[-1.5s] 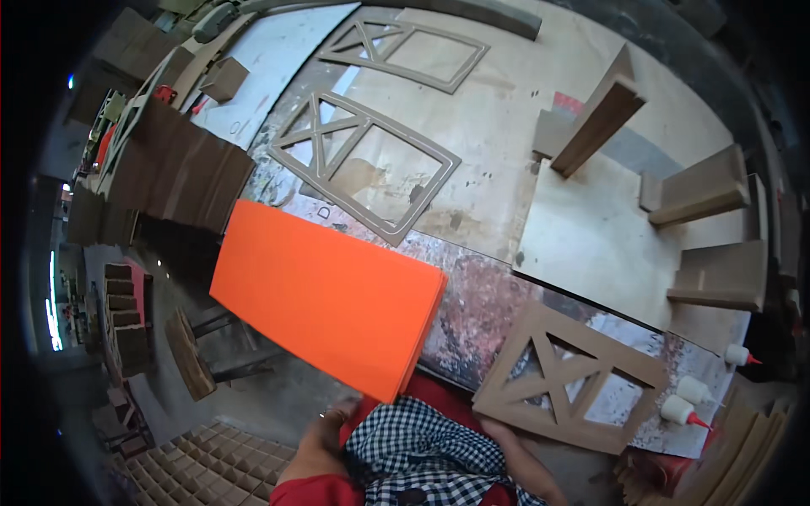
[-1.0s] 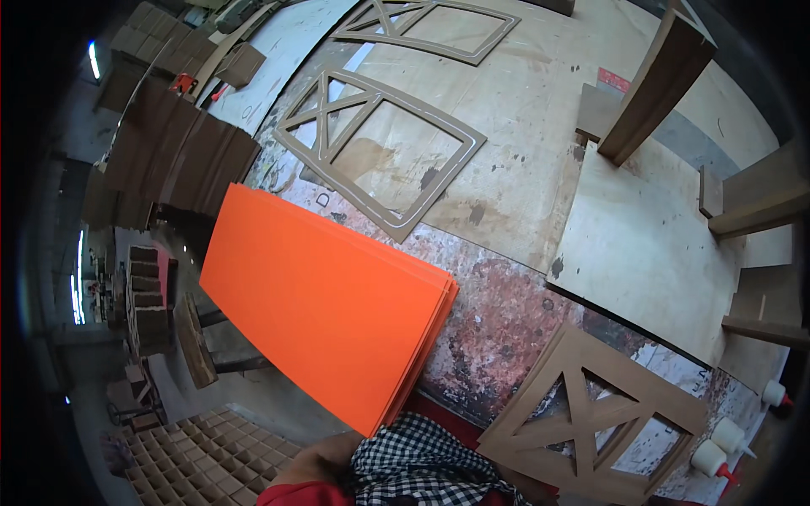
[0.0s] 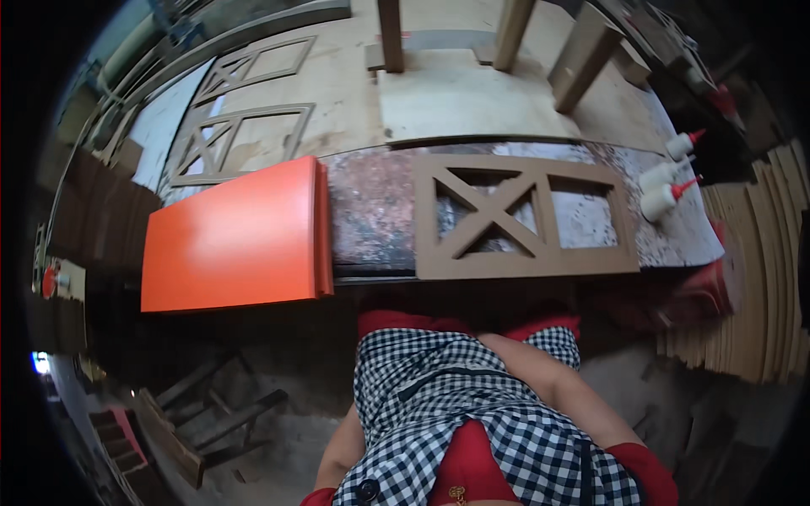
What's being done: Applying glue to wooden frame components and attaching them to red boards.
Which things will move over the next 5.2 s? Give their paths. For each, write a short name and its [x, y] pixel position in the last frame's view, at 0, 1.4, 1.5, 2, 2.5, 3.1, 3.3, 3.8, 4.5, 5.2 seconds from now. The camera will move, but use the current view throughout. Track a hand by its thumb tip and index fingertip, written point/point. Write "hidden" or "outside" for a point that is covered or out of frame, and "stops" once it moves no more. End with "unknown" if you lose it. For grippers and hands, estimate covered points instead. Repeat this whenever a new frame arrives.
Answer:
glossy orange-red board: [228, 238] [228, 238] [227, 259] [216, 255] [264, 171] [448, 112] stops
wooden frame with X brace: [238, 143] [238, 143] [238, 143] [238, 143] [238, 143] [238, 143] [238, 143] [238, 143] [204, 118] [288, 63]
left hand: [403, 354]/[396, 356] [139, 302]/[134, 301] [147, 291]/[147, 290] [142, 292]/[145, 295] [143, 237]/[150, 226] [367, 151]/[358, 117] [373, 162]/[356, 129] [365, 135]/[342, 136] [238, 69]/[236, 79] unknown
right hand: [490, 354]/[474, 355] [438, 276]/[416, 260] [378, 266]/[367, 243] [319, 260]/[321, 231] [408, 159]/[407, 145] [531, 111]/[536, 110] [519, 132]/[526, 116] [498, 147]/[507, 120] [496, 136]/[505, 112] [419, 88]/[410, 27]

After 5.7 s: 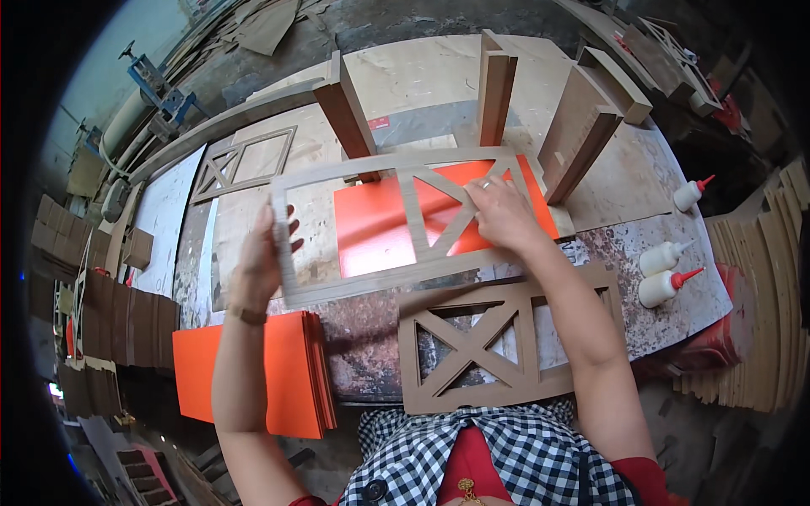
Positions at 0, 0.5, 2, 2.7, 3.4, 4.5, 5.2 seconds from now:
glossy orange-red board: [240, 374] [240, 374] [240, 374] [240, 374] [257, 377] [418, 225] [447, 218]
wooden frame with X brace: [408, 221] [441, 215] [446, 213] [445, 210] [445, 210] hidden hidden
left hand: [268, 205]/[284, 197] [344, 197]/[337, 197] [361, 279]/[376, 230] [205, 307]/[187, 297] [185, 361]/[182, 365] [312, 233]/[311, 217] [351, 233]/[338, 203]
right hand: [484, 208]/[473, 191] [507, 210]/[498, 196] [496, 203]/[507, 181] [479, 200]/[514, 176] [337, 390]/[327, 356] [524, 205]/[535, 200] [491, 209]/[496, 196]

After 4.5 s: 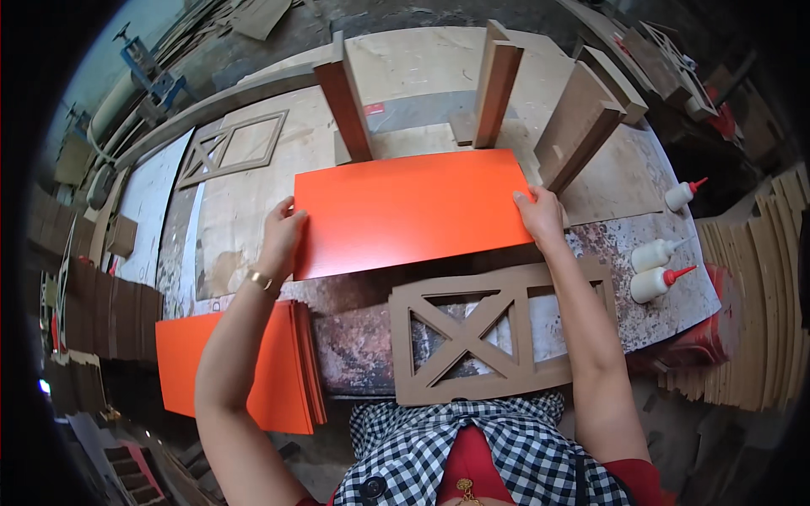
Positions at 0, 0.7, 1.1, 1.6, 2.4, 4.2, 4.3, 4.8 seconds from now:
glossy orange-red board: [413, 213] [444, 205] [441, 203] [436, 203] stops
wooden frame with X brace: [230, 148] [230, 148] [230, 148] [230, 148] [230, 148] [147, 209] [166, 265] [373, 196]
left hand: [302, 218]/[301, 203] [343, 219]/[330, 188] [367, 274]/[370, 225] [369, 272]/[378, 222] [318, 199]/[314, 193] [60, 347]/[77, 328] unknown
right hand: [519, 197]/[529, 192] [486, 199]/[491, 186] [508, 251]/[504, 222] [502, 245]/[499, 213] [430, 208]/[444, 177] [408, 194]/[419, 156] [342, 215]/[326, 164] [463, 199]/[454, 166]

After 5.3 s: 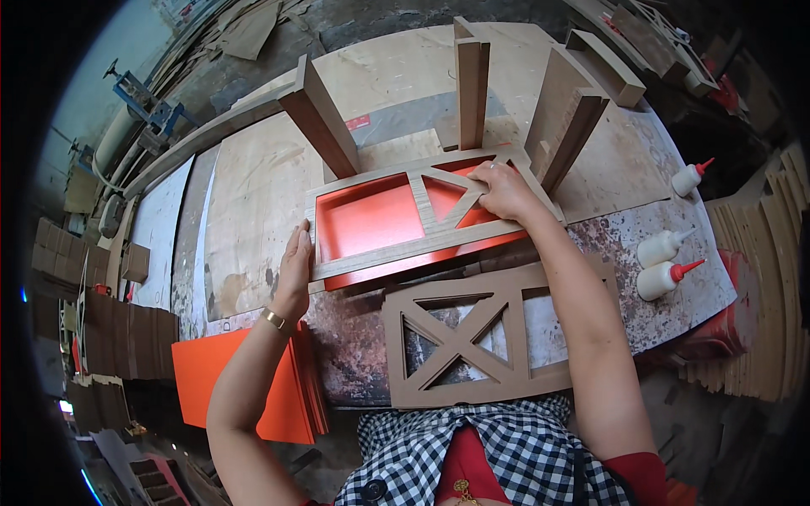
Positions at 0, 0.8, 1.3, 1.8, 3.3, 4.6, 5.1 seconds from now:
glossy orange-red board: [238, 383] [238, 383] [238, 383] [238, 383] [238, 383] [238, 384] [367, 241]
large white glue bottle with red nozzle: [657, 280] [657, 280] [657, 280] [657, 280] [662, 271] [576, 274] [596, 294]
left hand: [311, 232]/[309, 222] [355, 218]/[336, 209] [356, 252]/[342, 225] [369, 281]/[370, 244] [379, 380]/[390, 344] [157, 394]/[163, 392] [233, 269]/[241, 260]
right hand: [486, 199]/[472, 181] [477, 189]/[494, 160] [474, 194]/[497, 162] [484, 183]/[503, 155] [666, 276]/[652, 256] [597, 285]/[582, 254] [614, 305]/[602, 278]

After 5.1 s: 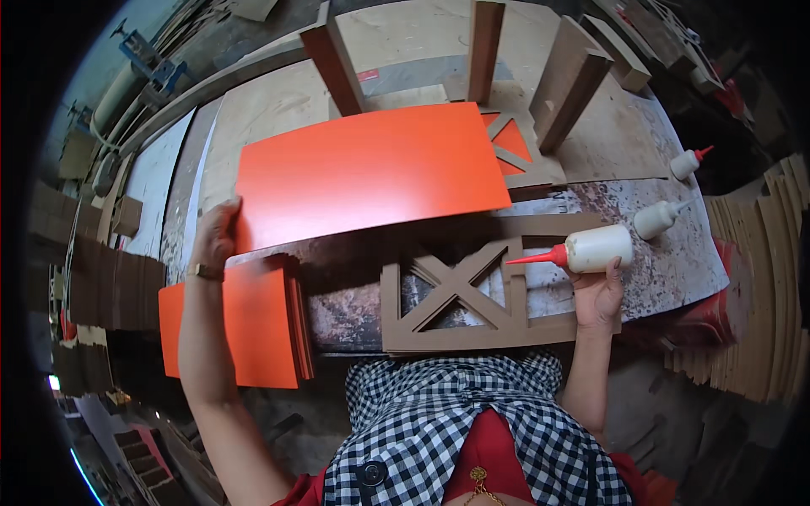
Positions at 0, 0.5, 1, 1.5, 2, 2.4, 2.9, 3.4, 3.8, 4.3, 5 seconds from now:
glossy orange-red board: [373, 173] [432, 155] stops
large white glue bottle with red nozzle: [595, 250] [603, 261] [598, 256] [590, 242] [462, 180] [446, 179] [458, 183] [553, 198] [625, 215] [666, 230] [675, 254]
left hand: [233, 194]/[243, 187] [323, 159]/[323, 152] [332, 175]/[322, 159] [405, 186]/[391, 152] [405, 187]/[393, 160] unknown
right hand: [613, 261]/[601, 237] [621, 271]/[608, 247] [618, 264]/[603, 242] [610, 254]/[598, 221] [452, 205]/[473, 159] [431, 207]/[453, 163] [439, 198]/[468, 165] [544, 199]/[569, 182] [625, 211]/[639, 207] [667, 225]/[680, 226] [679, 252]/[687, 251]

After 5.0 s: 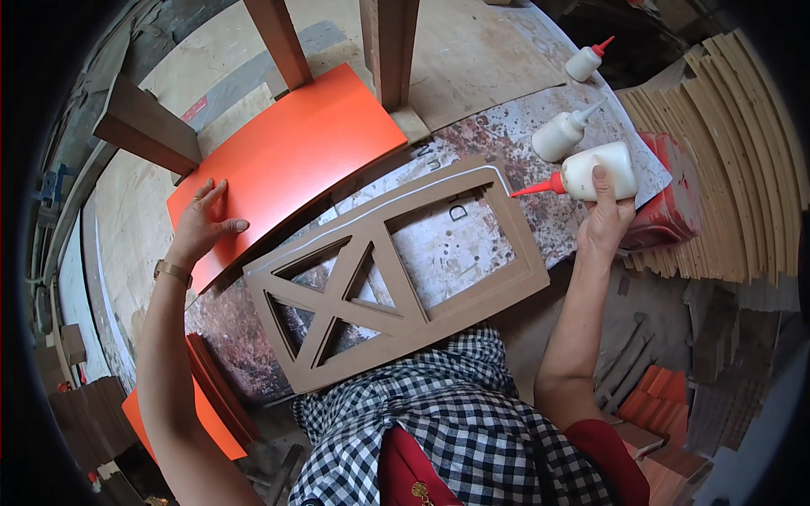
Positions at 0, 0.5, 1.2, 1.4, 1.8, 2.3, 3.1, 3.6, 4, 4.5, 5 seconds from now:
large white glue bottle with red nozzle: [595, 173] [625, 240] [542, 262] [498, 270] [388, 290] [283, 303] [259, 197] [361, 220] [462, 253] [454, 161] [396, 155]
left hand: [245, 228]/[224, 183] [242, 223]/[222, 181] [246, 219]/[224, 177] [247, 218]/[224, 177] [251, 213]/[229, 173] [259, 206]/[243, 178] [263, 209]/[242, 170] [258, 210]/[236, 170] [253, 219]/[227, 177] unknown
right hand: [599, 169]/[610, 164] [630, 239]/[639, 227] [545, 267]/[558, 236] [497, 277]/[513, 237] [381, 312]/[393, 256] [278, 329]/[282, 273] [243, 209]/[261, 167] [350, 239]/[367, 191] [456, 273]/[469, 220] [446, 165]/[463, 139] [384, 157]/[402, 131]

